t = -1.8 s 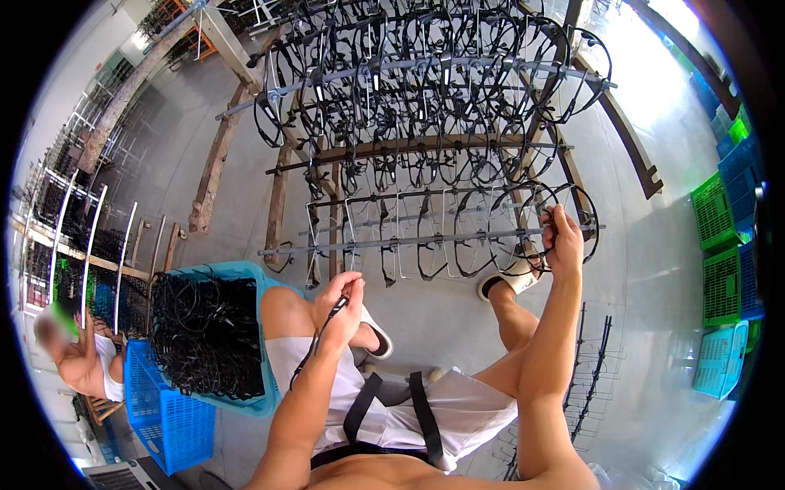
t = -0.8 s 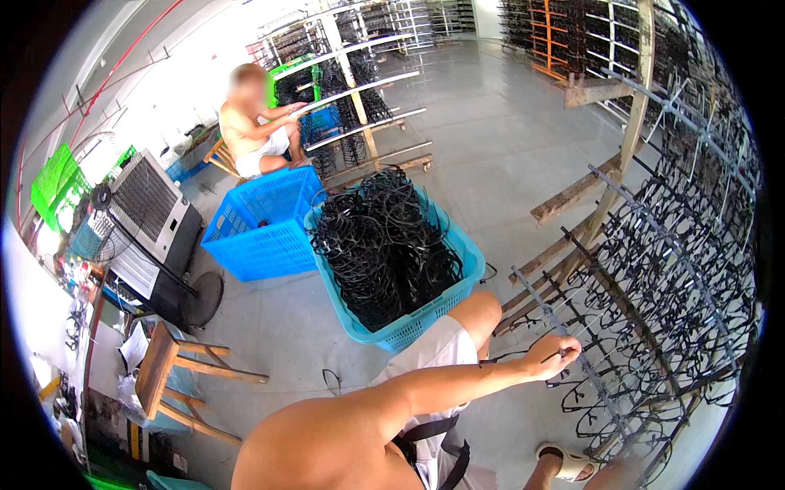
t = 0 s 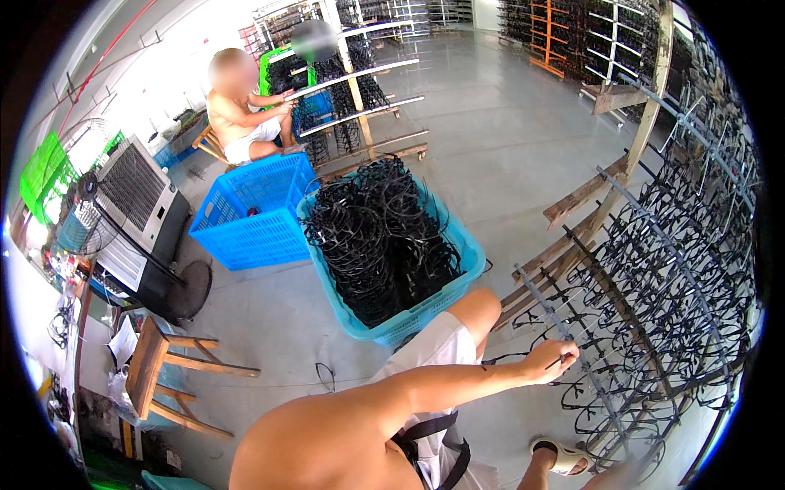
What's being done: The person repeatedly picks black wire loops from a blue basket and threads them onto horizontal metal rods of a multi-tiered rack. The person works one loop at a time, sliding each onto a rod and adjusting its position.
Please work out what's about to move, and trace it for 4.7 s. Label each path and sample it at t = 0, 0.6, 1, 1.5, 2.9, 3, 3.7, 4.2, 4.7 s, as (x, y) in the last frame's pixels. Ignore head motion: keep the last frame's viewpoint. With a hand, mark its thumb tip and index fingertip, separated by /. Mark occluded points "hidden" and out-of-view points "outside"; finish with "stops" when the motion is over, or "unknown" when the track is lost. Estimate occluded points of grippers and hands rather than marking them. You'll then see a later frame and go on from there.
black wire loop: (527, 359) (571, 386) (593, 489) (625, 439) (606, 441) (612, 437) (621, 447) (628, 456) (627, 443)
left hand: (572, 360)/(572, 355) (587, 395)/(594, 383) (572, 393)/(565, 404) (572, 399)/(577, 393) (584, 402)/(581, 400) (583, 399)/(580, 398) (593, 406)/(590, 408) (407, 278)/(398, 255) (378, 268)/(367, 238)
right hand: (605, 443)/(607, 441) (566, 419)/(561, 404) (602, 489)/(610, 473) (637, 429)/(634, 424) (609, 450)/(617, 442) (608, 449)/(616, 441) (614, 450)/(617, 445) (626, 448)/(639, 455) (418, 313)/(422, 303)

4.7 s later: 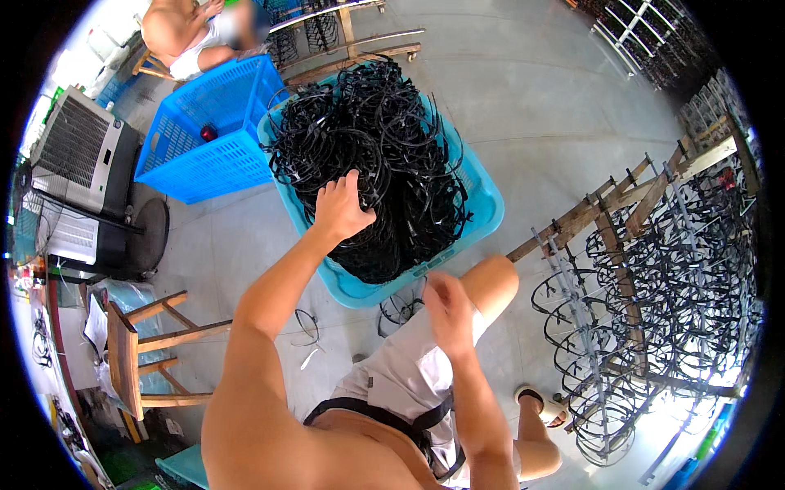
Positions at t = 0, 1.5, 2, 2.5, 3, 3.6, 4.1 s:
bunch of black wire loops: (358, 171) (472, 237) (465, 293) (486, 340) (520, 374) (536, 383) (539, 383)
black wire loop: hidden hidden hidden (568, 372) (603, 462) (610, 411) (611, 412)
left hand: (368, 210)/(354, 171) (398, 187)/(379, 177) (483, 248)/(513, 259) (546, 371)/(550, 364) (553, 382)/(570, 365) (568, 385)/(572, 377) (574, 384)/(576, 375)
right hand: (430, 289)/(433, 273) (508, 231)/(492, 232) (510, 286)/(495, 266) (575, 401)/(564, 396) (604, 470)/(598, 464) (610, 392)/(601, 386) (595, 407)/(594, 396)

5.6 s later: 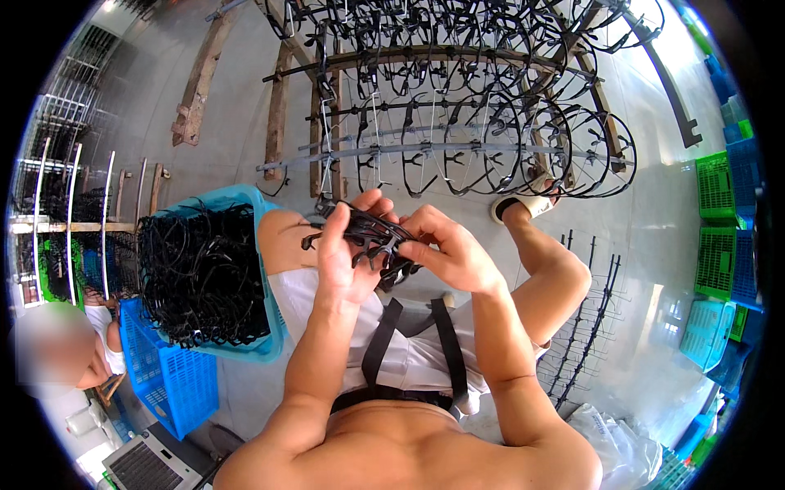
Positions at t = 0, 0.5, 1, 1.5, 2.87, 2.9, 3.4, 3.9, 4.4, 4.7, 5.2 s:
bunch of black wire loops: (365, 238) (315, 277) (321, 233) (324, 229) (262, 276) (267, 273) (283, 249) (282, 246) (276, 229) (280, 232) (286, 252)
black wire loop: hidden (500, 197) (484, 146) stops
black wire loop: hidden hidden hidden hidden (425, 164) (424, 159) (432, 145) (435, 143) (430, 146) (429, 146) (420, 145)
left hand: (346, 206)/(374, 201) (338, 277)/(351, 252) (392, 203)/(385, 189) (389, 200)/(385, 192) (329, 242)/(320, 217) (336, 235)/(323, 210) (341, 208)/(336, 203) (342, 207)/(336, 201) (338, 185)/(334, 182) (339, 188)/(334, 183) (253, 226)/(295, 212)
right hand: (408, 247)/(403, 236) (538, 207)/(522, 204) (458, 141)/(457, 136) (457, 126)/(445, 120) (448, 184)/(439, 183) (439, 177)/(433, 174) (404, 135)/(396, 142) (402, 133)/(395, 140) (398, 185)/(397, 176) (393, 175)/(391, 172) (324, 246)/(321, 234)

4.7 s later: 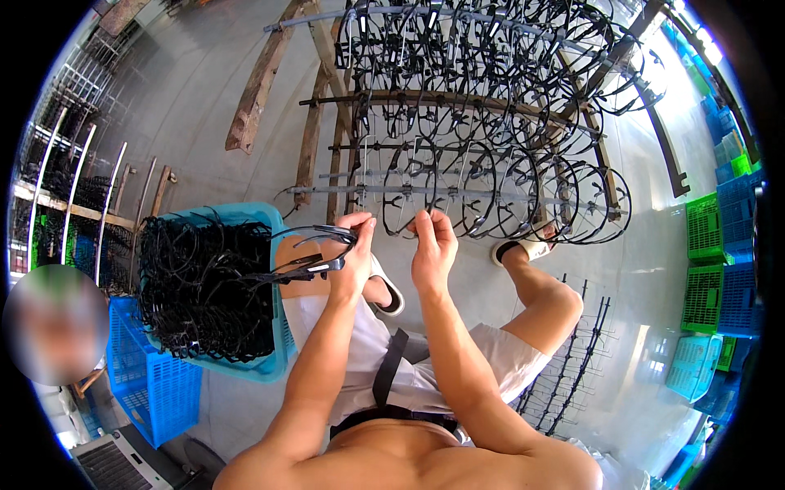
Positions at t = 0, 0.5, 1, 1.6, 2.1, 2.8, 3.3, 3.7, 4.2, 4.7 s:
gray metal rod with hooks: (454, 192) (454, 192) (454, 192) (454, 192) (454, 192) (454, 192) (454, 192) (454, 192) (468, 185) (501, 266)
bunch of black wire loops: (307, 255) (320, 274) (299, 281) (319, 289) (324, 292) (337, 280) (331, 265) (283, 236) (283, 236) (206, 328)
black wire loop: hidden hidden (402, 210) (411, 187) (407, 189) (401, 190) hidden hidden hidden hidden
left hand: (369, 221)/(364, 215) (292, 245)/(333, 238) (356, 239)/(353, 221) (374, 240)/(369, 233) (376, 238)/(371, 234) (377, 223)/(371, 214) (368, 214)/(366, 208) (309, 208)/(304, 192) (296, 196)/(295, 184) (237, 251)/(223, 234)
right hand: (422, 215)/(419, 211) (357, 274)/(354, 262) (415, 202)/(410, 200) (386, 160)/(384, 167) (388, 161)/(383, 170) (389, 214)/(390, 197) (379, 208)/(383, 199) (553, 295)/(549, 287) (619, 216)/(621, 213) (671, 308)/(677, 298)

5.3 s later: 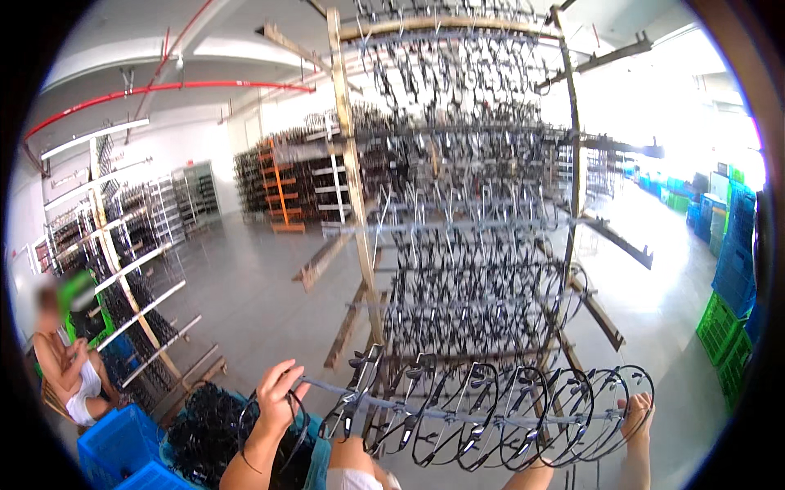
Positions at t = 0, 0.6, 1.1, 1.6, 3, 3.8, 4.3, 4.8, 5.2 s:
gray metal rod with hooks: (478, 418) (453, 369) (475, 338) (573, 132) hidden outside outside (431, 18) hidden
gray metal rod with hooks: hidden hidden hidden outside outside (63, 316) (183, 389) (306, 418) (285, 442)
bunch of black wire loops: (276, 429) (249, 336) (200, 236) outside outside hidden (51, 372) (115, 406) (186, 424)
left hand: (305, 385)/(300, 370) (288, 288)/(288, 264) (253, 189)/(249, 159) outside outside unknown
right hand: (627, 403)/(631, 408) (632, 391)/(643, 401) (683, 310)/(697, 314) (684, 315)/(680, 331) unknown

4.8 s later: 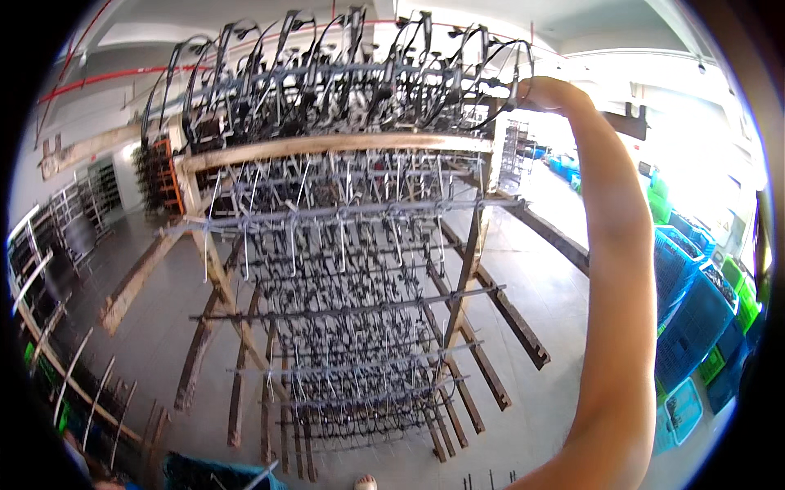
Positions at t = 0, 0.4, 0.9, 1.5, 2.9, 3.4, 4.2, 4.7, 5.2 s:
gray metal rod with hooks: (260, 478) outside outside (379, 485) (386, 456) (364, 454) stops
bunch of black wire loops: outside outside outside (366, 484) outside outside outside outside (264, 484)
black wire loop: hidden hidden hidden hidden hidden hidden hidden outside (295, 458)
left hand: outside outside (354, 483)/(364, 486) (368, 471)/(372, 472) outside (333, 481)/(353, 488) outside outside (292, 481)/(288, 479)
right hand: (526, 99)/(527, 95) (470, 389)/(467, 377) (486, 468)/(480, 474) (479, 442)/(476, 443) (471, 434)/(467, 432) (403, 488)/outside outside outside (301, 449)/(298, 447)

